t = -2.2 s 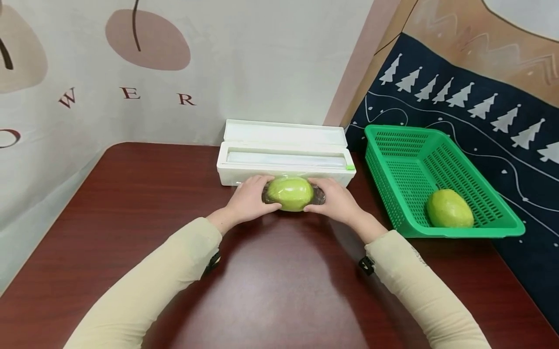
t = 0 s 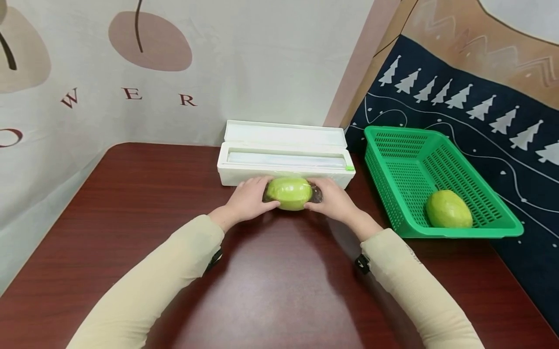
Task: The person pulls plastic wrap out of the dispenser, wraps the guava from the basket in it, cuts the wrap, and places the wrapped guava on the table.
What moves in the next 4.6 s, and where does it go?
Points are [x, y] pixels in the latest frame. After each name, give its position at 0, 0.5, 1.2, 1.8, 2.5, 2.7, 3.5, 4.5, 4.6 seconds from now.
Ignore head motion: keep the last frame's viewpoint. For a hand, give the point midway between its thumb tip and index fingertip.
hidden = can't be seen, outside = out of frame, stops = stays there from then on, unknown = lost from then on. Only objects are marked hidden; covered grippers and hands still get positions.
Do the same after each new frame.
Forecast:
green guava: [289, 193] [290, 192] [289, 200] [297, 213] stops
clear plastic wrap sheet: [314, 194] [315, 194] [316, 198] [317, 199] [319, 212] stops
left hand: [270, 191] [269, 192] [269, 195] [267, 186] [309, 164] [325, 167] [340, 168] stops
right hand: [296, 194] [296, 192] [298, 198] [313, 185] [338, 167] stops

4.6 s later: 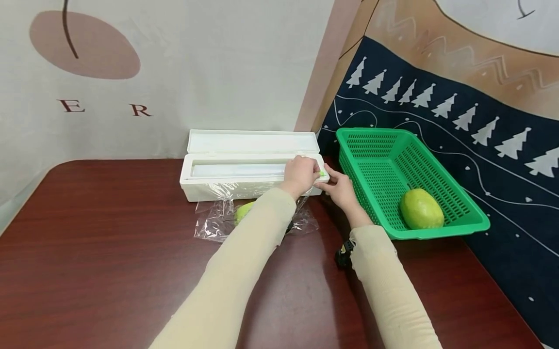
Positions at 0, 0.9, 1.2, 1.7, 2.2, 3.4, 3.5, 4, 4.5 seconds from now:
small green cutter slider: [321, 174] [306, 174] [301, 175] [290, 176] [273, 176] [269, 176] [267, 177] [237, 176] [219, 177]
left hand: [311, 174] [297, 174] [293, 175] [281, 176] [265, 176] [260, 176] [257, 177] [227, 176] [207, 177]

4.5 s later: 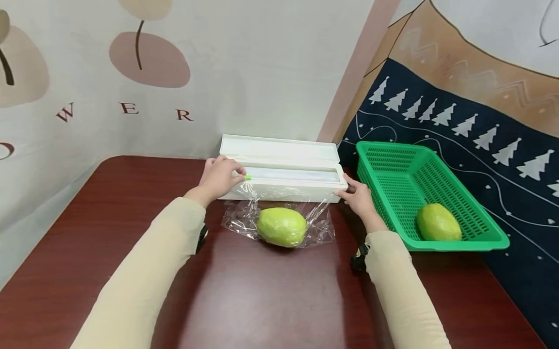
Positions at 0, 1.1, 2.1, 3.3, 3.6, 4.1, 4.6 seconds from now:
clear plastic wrap sheet: [313, 223] [313, 223] [311, 220] [310, 217] [311, 218] [307, 215] [304, 210]
small green cutter slider: [247, 177] [219, 176] hidden [220, 174] stops
left hand: [237, 177] [218, 177] [223, 184] [239, 196] [239, 195] [254, 202] [255, 206]
right hand: [334, 182] [334, 183] [327, 186] [318, 191] [315, 199] [309, 212] [302, 218]

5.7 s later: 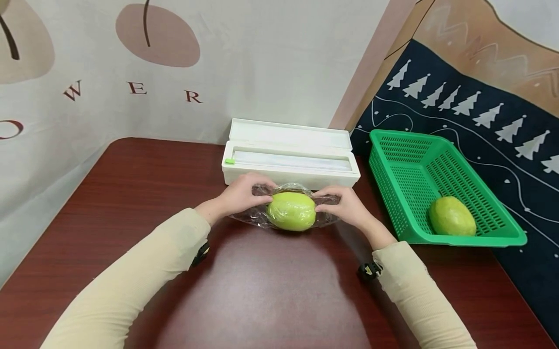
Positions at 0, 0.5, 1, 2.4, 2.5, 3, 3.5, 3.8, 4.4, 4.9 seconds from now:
clear plastic wrap sheet: [311, 201] [311, 201] [311, 201] [310, 203] [310, 204] [310, 203] [309, 205] [308, 206] [299, 204] [297, 206]
left hand: [268, 194] [270, 190] [269, 193] [276, 191] [278, 192] [286, 187] [284, 187] [285, 187] [286, 187] [280, 187]
right hand: [305, 203] [306, 201] [305, 198] [305, 195] [305, 195] [305, 191] [297, 190] [298, 190] [289, 200] [288, 201]

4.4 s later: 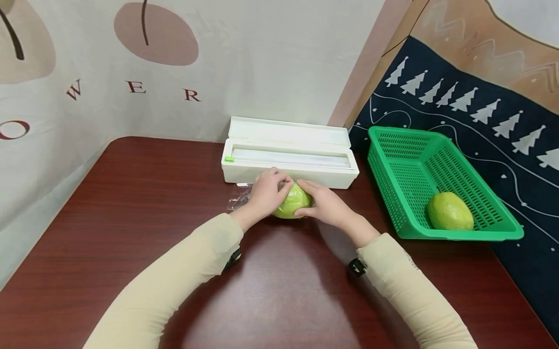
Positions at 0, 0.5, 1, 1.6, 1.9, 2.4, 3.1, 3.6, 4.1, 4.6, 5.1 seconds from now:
clear plastic wrap sheet: [299, 201] [296, 203] [306, 211] [307, 211] [306, 211] [302, 209] [294, 200] [292, 196] [289, 200] stops
left hand: [285, 184] [279, 185] [285, 189] [286, 189] [287, 189] [287, 195] [283, 196] [278, 196] [277, 193] stops
right hand: [288, 198] [287, 198] [292, 189] [290, 194] [291, 192] [293, 190] [290, 200] [296, 191] [304, 192] [298, 200] [300, 190]

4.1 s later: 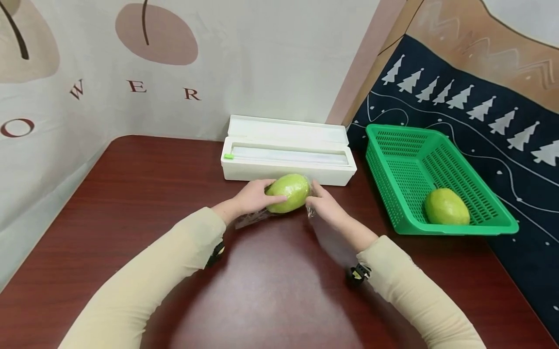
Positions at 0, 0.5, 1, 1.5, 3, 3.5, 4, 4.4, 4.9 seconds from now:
green guava: [287, 193] [291, 191] [290, 193] [292, 198] [289, 202] stops
left hand: [276, 190] [278, 192] [280, 190] [260, 175] [276, 202] [273, 198] [272, 205] [268, 199] [266, 199]
right hand: [303, 189] [297, 197] [298, 187] [291, 199] [289, 197] [288, 200] [290, 203] [291, 198] [288, 194]

